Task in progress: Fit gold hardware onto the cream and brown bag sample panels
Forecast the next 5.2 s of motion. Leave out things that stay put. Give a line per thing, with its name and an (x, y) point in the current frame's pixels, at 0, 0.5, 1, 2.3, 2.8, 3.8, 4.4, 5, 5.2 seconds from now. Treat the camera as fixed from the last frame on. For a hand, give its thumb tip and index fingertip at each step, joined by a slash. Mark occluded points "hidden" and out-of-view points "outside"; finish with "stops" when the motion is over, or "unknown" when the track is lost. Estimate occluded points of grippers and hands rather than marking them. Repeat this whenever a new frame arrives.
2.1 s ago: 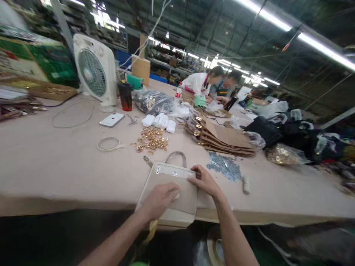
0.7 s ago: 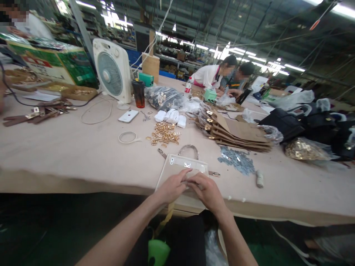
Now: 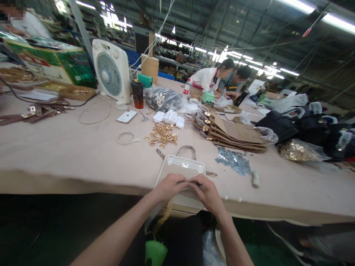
cream and brown bag panel with gold clasps: (181, 182) (181, 182) (181, 181) (175, 177) (175, 176) (175, 175) (183, 179) (181, 182) (180, 181)
strip of pale tape: (151, 219) (158, 216) (149, 221) (149, 217) (150, 215) (155, 215) (161, 214) (158, 215) (156, 216)
left hand: (188, 184)/(190, 187) (185, 181)/(185, 186) (188, 189)/(189, 193) (187, 189)/(190, 193) (187, 187)/(191, 190) (188, 186)/(191, 190) (186, 179)/(189, 173) (184, 183)/(186, 162) (184, 186)/(189, 166)
right hand: (190, 184)/(188, 184) (189, 183)/(187, 186) (192, 162)/(190, 163) (184, 164)/(186, 158) (185, 160)/(184, 160) (182, 161)/(185, 159) (189, 167)/(186, 158) (191, 179)/(188, 172) (187, 183)/(182, 178)

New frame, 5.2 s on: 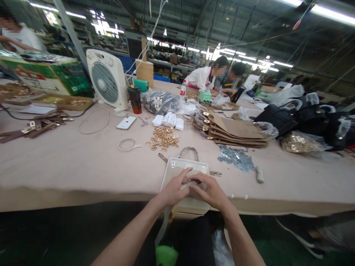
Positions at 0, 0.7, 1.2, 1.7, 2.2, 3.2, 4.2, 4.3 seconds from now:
strip of pale tape: (165, 222) (166, 221) (167, 222) (168, 222) (164, 231) hidden hidden hidden
left hand: (190, 189)/(193, 169) (193, 187)/(193, 193) (194, 188)/(195, 193) (192, 187)/(192, 192) (195, 195)/(196, 200) (193, 204)/(191, 208) stops
right hand: (192, 186)/(188, 181) (196, 187)/(195, 180) (195, 187)/(195, 189) (193, 186)/(193, 188) (198, 166)/(197, 166) (174, 162)/(173, 163) (173, 164)/(173, 162) (172, 165)/(173, 161)

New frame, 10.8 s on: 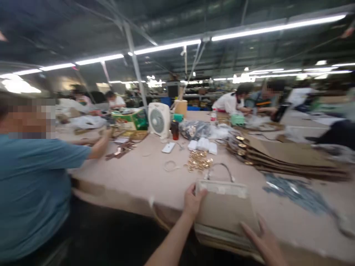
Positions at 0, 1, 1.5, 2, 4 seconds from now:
cream and brown bag panel with gold clasps: (225, 214) (172, 223) (154, 217) (170, 234) (172, 228)
left hand: (210, 191)/(205, 186) (179, 252)/(184, 230) (114, 237)/(140, 216) (131, 217)/(153, 203) (139, 203)/(146, 195)

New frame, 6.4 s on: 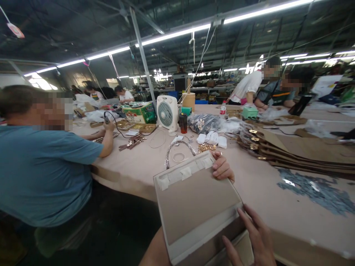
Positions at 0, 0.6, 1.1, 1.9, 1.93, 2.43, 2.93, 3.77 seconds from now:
cream and brown bag panel with gold clasps: (199, 211) (214, 204) (229, 198) (235, 208) (238, 210) (243, 221) (271, 213) outside

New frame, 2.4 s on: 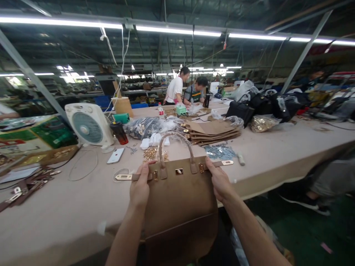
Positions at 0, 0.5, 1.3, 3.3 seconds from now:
cream and brown bag panel with gold clasps: (180, 207) (196, 187) (292, 221) hidden
left hand: (149, 162)/(155, 162) (167, 149)/(172, 150) (229, 188)/(230, 178) (216, 190)/(221, 181)
right hand: (208, 157)/(199, 159) (228, 216)/(219, 201) outside (245, 185)/(241, 183)

